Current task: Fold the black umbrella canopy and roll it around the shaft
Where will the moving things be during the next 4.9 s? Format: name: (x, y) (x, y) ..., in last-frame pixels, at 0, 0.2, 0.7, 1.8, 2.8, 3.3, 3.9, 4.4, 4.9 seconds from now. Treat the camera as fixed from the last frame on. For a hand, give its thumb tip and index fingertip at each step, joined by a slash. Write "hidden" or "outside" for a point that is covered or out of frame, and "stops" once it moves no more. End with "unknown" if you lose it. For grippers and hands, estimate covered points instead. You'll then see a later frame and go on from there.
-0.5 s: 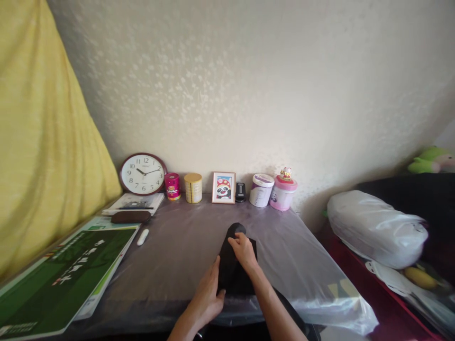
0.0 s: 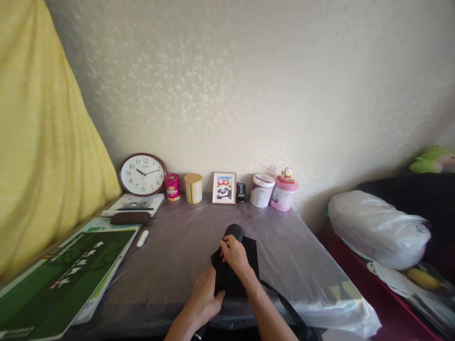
left hand: (220, 292)/(219, 268) (219, 290)/(211, 258) (220, 289)/(222, 258) (220, 287)/(220, 259) (218, 289)/(218, 263) (217, 289)/(217, 256) (216, 289)/(214, 262) (217, 288)/(214, 261) (220, 287)/(216, 259)
right hand: (223, 241)/(222, 242) (223, 243)/(219, 248) (222, 247)/(217, 249) (256, 252)/(255, 249) (221, 247)/(223, 237) (220, 248)/(216, 245) (221, 244)/(215, 247) (248, 229)/(245, 227) (248, 246)/(247, 244)

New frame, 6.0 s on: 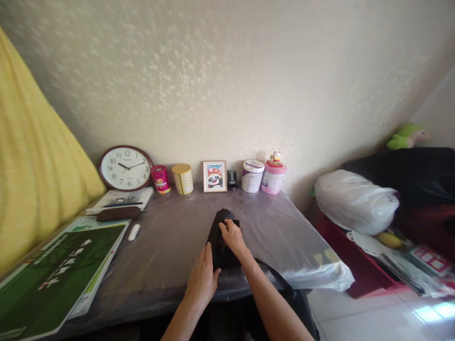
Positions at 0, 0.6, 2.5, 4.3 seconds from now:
right hand: (222, 224)/(222, 221) (214, 237)/(213, 231) unknown

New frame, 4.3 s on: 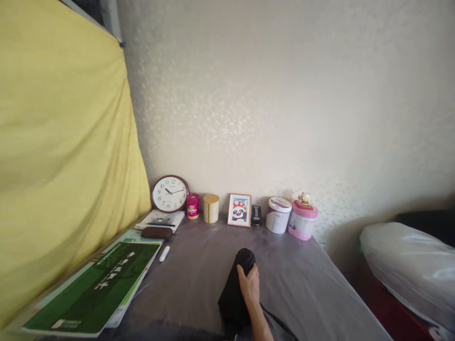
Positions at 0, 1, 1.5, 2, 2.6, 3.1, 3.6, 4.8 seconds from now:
black folding umbrella: (236, 289) (245, 283) (253, 281) (258, 284) (256, 285) (256, 288) (255, 289) (245, 282)
right hand: (240, 264)/(251, 263) (251, 262)/(250, 261) (258, 265)/(253, 264) (263, 263)/(256, 268) (258, 264)/(256, 264) (257, 266)/(255, 267) (258, 269)/(256, 267) (248, 279)/(258, 273)

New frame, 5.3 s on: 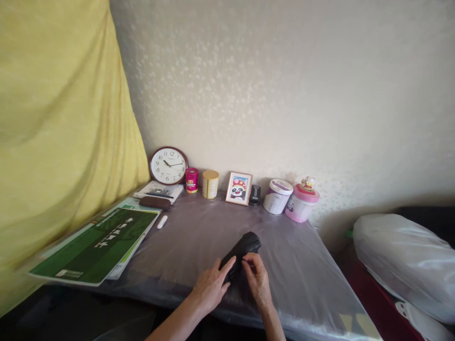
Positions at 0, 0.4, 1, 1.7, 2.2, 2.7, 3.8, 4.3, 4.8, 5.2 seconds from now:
black folding umbrella: (238, 254) (239, 255) (236, 257) (231, 259) (235, 258) (227, 254) (243, 251) (241, 247) (239, 252) (245, 261)
left hand: (224, 283)/(234, 257) (224, 283)/(236, 261) (223, 284)/(230, 259) (211, 295)/(220, 259) (207, 292)/(223, 263) (201, 267)/(201, 248) (214, 266)/(217, 242) (214, 275)/(209, 277) (223, 283)/(222, 264) (215, 286)/(224, 259)
right hand: (245, 262)/(243, 260) (243, 266)/(243, 266) (232, 253)/(233, 251) (234, 252)/(229, 242) (255, 261)/(252, 255) (271, 267)/(268, 263) (274, 273)/(268, 268) unknown

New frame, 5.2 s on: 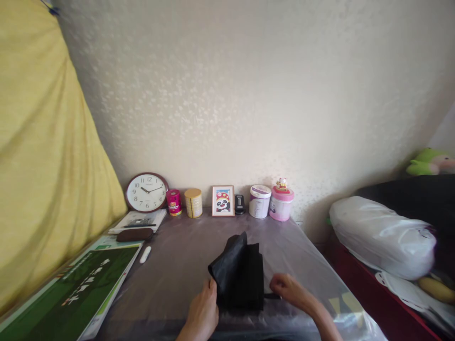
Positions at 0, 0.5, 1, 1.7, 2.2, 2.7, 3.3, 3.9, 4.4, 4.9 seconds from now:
left hand: (209, 307)/(216, 276) (213, 311)/(218, 277) (212, 330)/(224, 283) (220, 315)/(230, 280) (213, 311)/(228, 276) (214, 316)/(226, 277) (217, 320)/(224, 275) (217, 321)/(223, 275) (218, 324)/(223, 276) (216, 314)/(218, 279)
right hand: (273, 284)/(271, 288) (240, 251)/(232, 244) (231, 244)/(228, 245) (224, 250)/(223, 252) (236, 245)/(232, 244) (233, 240)/(229, 241) (265, 261)/(264, 263) (259, 260)/(260, 263) (233, 244)/(233, 245) (225, 247)/(227, 245)

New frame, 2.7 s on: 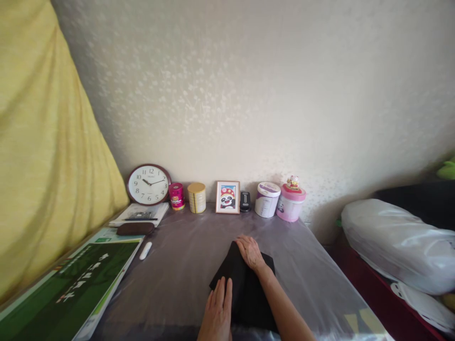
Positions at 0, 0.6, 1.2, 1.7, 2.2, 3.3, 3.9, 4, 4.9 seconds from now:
left hand: (217, 324)/(230, 281) (220, 332)/(229, 281) (220, 333)/(228, 281) (222, 337)/(228, 282) (220, 324)/(222, 285) (221, 324)/(228, 279) (221, 318)/(226, 278) stops
right hand: (239, 242)/(234, 242) (273, 268)/(272, 269) (268, 268)/(268, 270) (240, 247)/(239, 248) (230, 250)/(232, 246) (235, 243)/(230, 244) (271, 261)/(268, 264) (271, 266)/(268, 268) (270, 262)/(268, 267)

